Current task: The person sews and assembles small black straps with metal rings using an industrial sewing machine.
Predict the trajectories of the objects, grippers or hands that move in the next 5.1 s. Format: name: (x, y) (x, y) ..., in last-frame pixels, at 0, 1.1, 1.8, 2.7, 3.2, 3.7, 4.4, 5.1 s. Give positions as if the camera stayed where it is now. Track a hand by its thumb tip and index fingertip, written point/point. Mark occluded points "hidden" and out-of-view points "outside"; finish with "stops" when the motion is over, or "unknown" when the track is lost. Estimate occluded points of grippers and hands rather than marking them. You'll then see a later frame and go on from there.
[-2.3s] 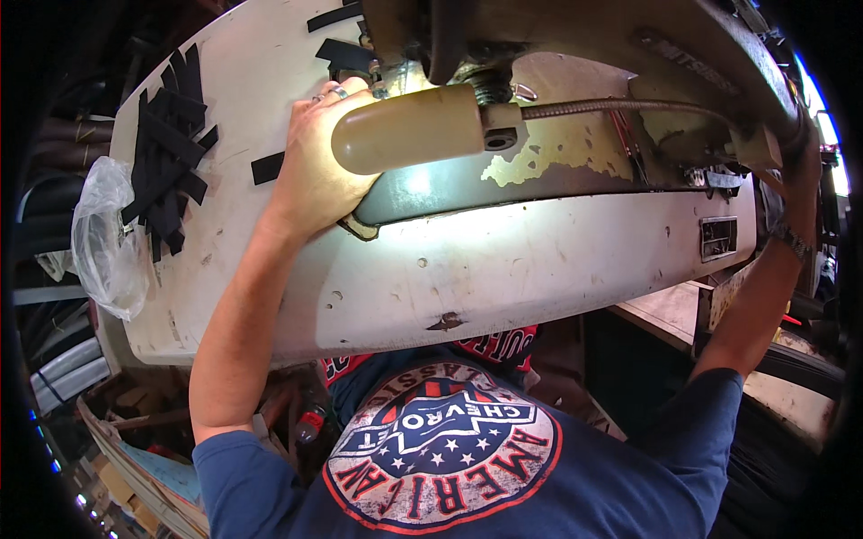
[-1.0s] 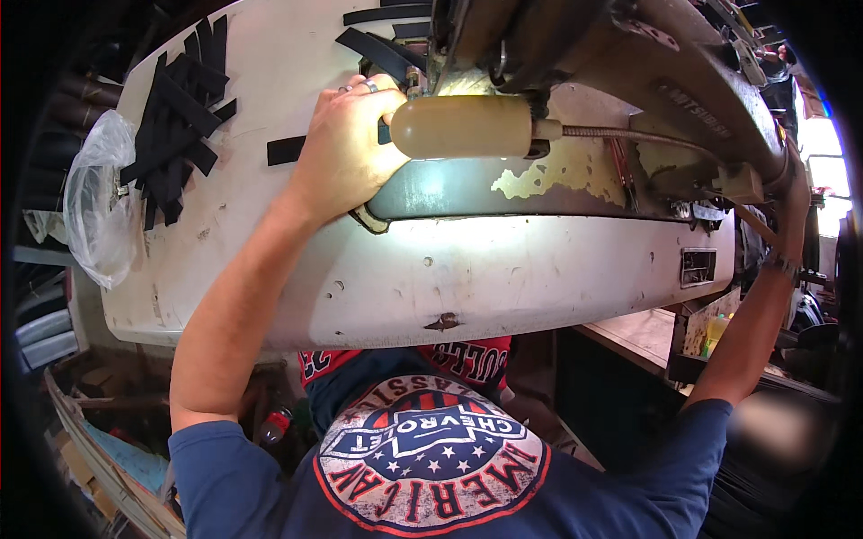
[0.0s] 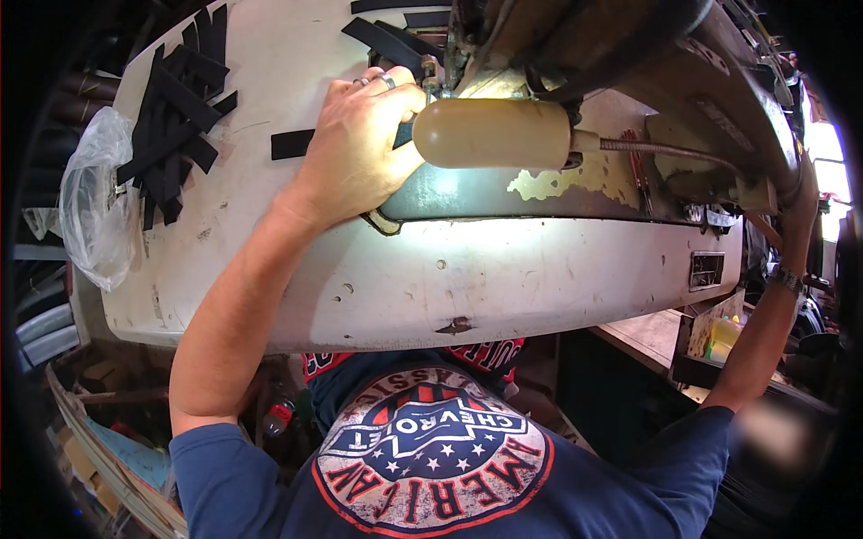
black strap with metal clip: (293, 144) (293, 143) (293, 136) (397, 117) (396, 115) (375, 121) (403, 121) (409, 119)
sewing machine handwheel: (794, 182) (793, 185) (793, 185) (793, 185) (800, 173) (786, 166) (791, 179) (789, 179)
left hand: (424, 136)/(411, 122) (418, 140)/(415, 118) (413, 131)/(410, 118) (404, 125)/(410, 115) (406, 124)/(420, 108) (385, 125)/(393, 114) (399, 125)/(418, 111) (414, 120)/(424, 115)
right hand: (795, 158)/(797, 143) (485, 155)/(484, 130) (495, 152)/(495, 132) (506, 153)/(508, 120) unknown

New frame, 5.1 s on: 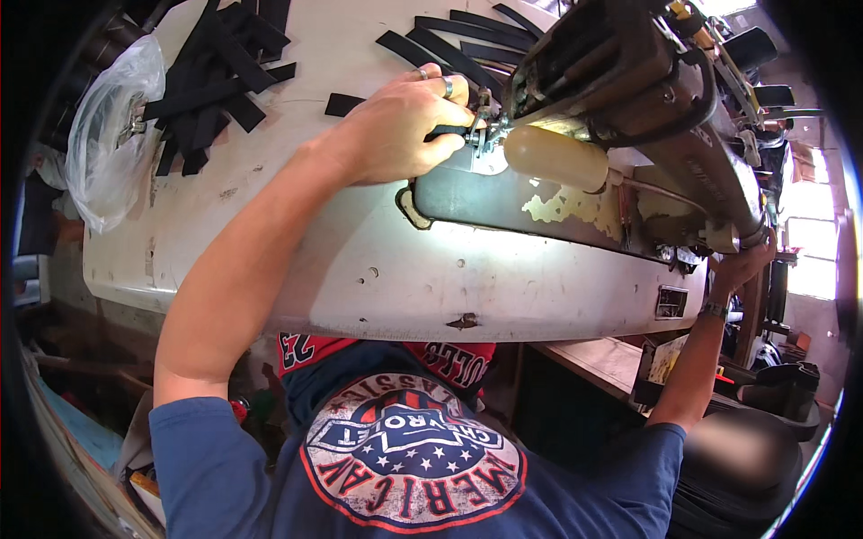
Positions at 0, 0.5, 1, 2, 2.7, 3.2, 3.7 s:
black strap with metal clip: (445, 132) (441, 130) (449, 133) (431, 68) (462, 71) hidden hidden
left hand: (450, 133)/(458, 132) (446, 134)/(445, 133) (449, 130)/(460, 127) (426, 75)/(428, 57) (459, 79)/(479, 66) (474, 79)/(513, 28) (466, 27)/(495, 47)
right hand: (760, 240)/(769, 230) (791, 160)/(797, 157) (783, 216)/(779, 199) (754, 228)/(749, 220) (509, 86)/(499, 69) (571, 124)/(568, 102) (533, 206)/(533, 186)

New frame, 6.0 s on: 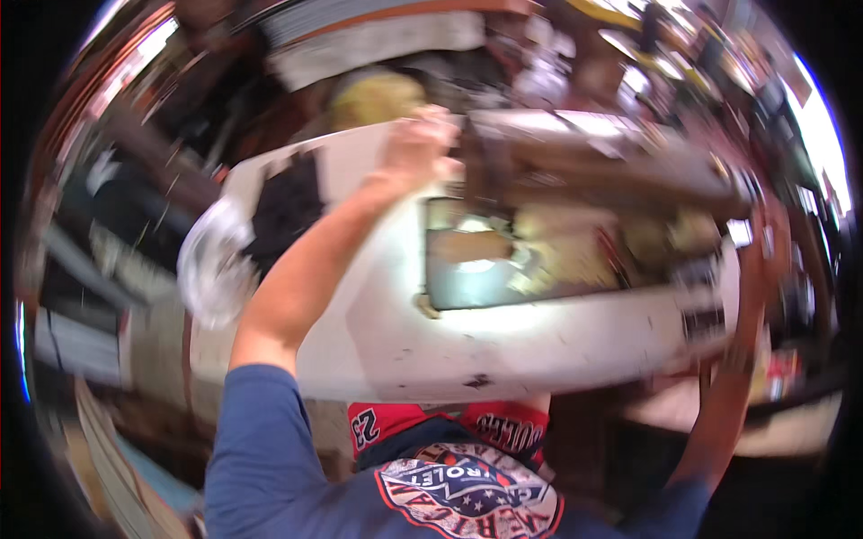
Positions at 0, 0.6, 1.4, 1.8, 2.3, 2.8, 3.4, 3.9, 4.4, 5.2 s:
black webbing strip: hidden (308, 227) (375, 297) (374, 295) (368, 303) (372, 300) (381, 299) (390, 350) (409, 373) (438, 407)
metal ring clip: hidden hidden hidden hidden hidden hidden (209, 264) (363, 368) (379, 383) (374, 395)
left hand: (453, 165)/(449, 133) (300, 237)/(315, 213) (283, 244)/(282, 240) (247, 249)/(237, 247) (238, 263)/(224, 255) (233, 265)/(218, 261) (216, 264)/(217, 262) (346, 361)/(347, 351) (383, 395)/(381, 376) (365, 396)/(380, 381)
right hand: (760, 223)/(762, 215) (612, 297)/(629, 263) (359, 284)/(350, 268) (355, 288)/(352, 287) (348, 294)/(349, 295) (351, 289)/(350, 290) (368, 285)/(358, 284) (371, 366)/(378, 362) (393, 389)/(395, 389) (429, 415)/(433, 403)

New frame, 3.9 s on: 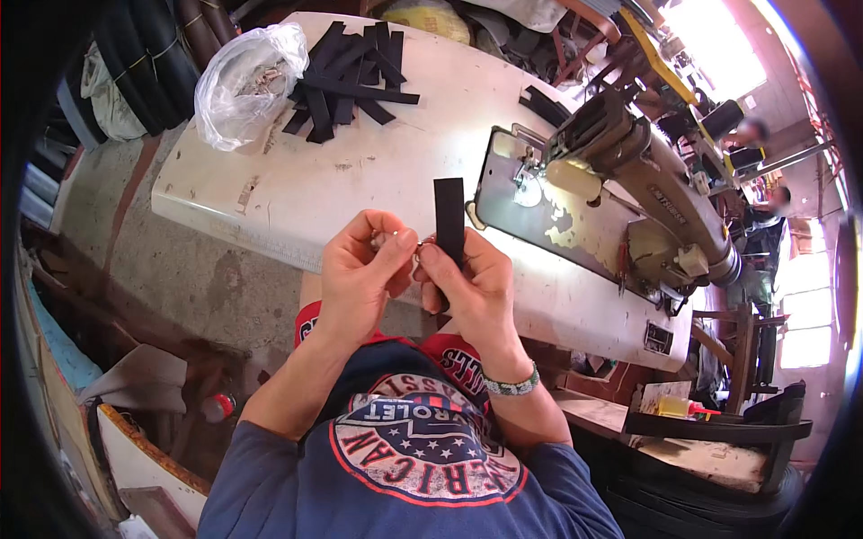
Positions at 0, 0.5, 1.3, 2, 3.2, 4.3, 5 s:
black webbing strip: (449, 243) (458, 273) (458, 319) (439, 325) (452, 316) (468, 333) (464, 335)
metal ring clip: (413, 251) (420, 273) (412, 283) (431, 299) (425, 298) (420, 315) (414, 317)
left hand: (402, 236)/(401, 226) (423, 287)/(423, 266) (404, 282)/(423, 271) (422, 292)/(440, 286) (433, 301)/(443, 296) (439, 322)/(425, 313) (434, 331)/(432, 324)
right hand: (425, 252)/(423, 251) (437, 283)/(430, 286) (450, 325)/(450, 314) (449, 327)/(434, 324) (449, 324)/(444, 328) (450, 336)/(454, 326) (450, 345)/(450, 335)

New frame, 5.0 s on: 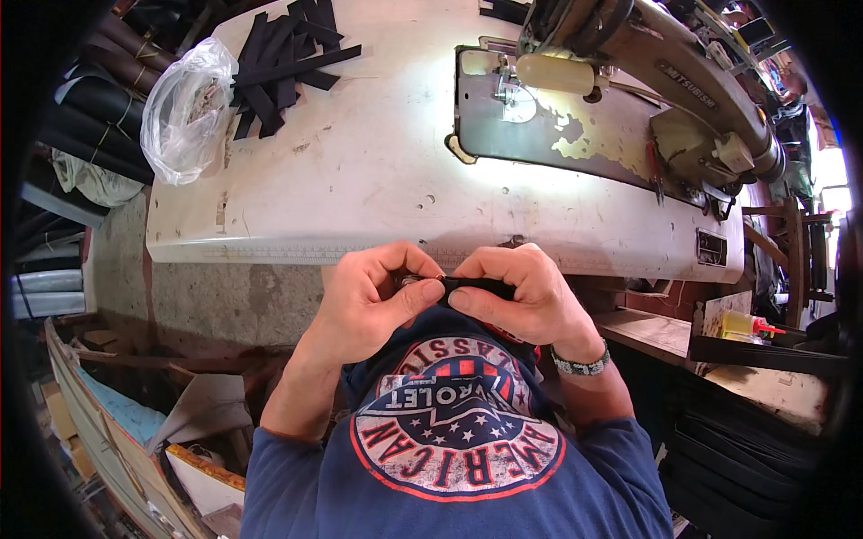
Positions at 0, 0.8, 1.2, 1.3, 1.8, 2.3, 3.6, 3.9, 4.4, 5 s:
black webbing strip: (475, 287) (476, 285) (476, 280) (476, 279) (459, 265) (465, 260) (490, 290) (488, 230) (469, 210) (505, 152)
metal ring clip: (411, 280) (411, 287) (423, 289) (424, 287) (441, 285) (454, 277) hidden (494, 180) (504, 199) hidden
left hand: (438, 291)/(436, 282) (435, 297)/(435, 289) (439, 288)/(428, 281) (442, 283)/(428, 279) (451, 271)/(443, 266) (450, 285)/(452, 262) (459, 258)/(467, 248) (475, 235)/(486, 203) (461, 201)/(468, 190) (504, 139)/(504, 136)
right hand: (458, 304)/(459, 291) (463, 299)/(458, 286) (459, 281)/(463, 275) (458, 279)/(465, 275) (474, 277)/(466, 263) (473, 272)/(469, 255) (494, 275)/(489, 267) (495, 214)/(494, 207) (496, 219)/(496, 190) (521, 146)/(524, 143)

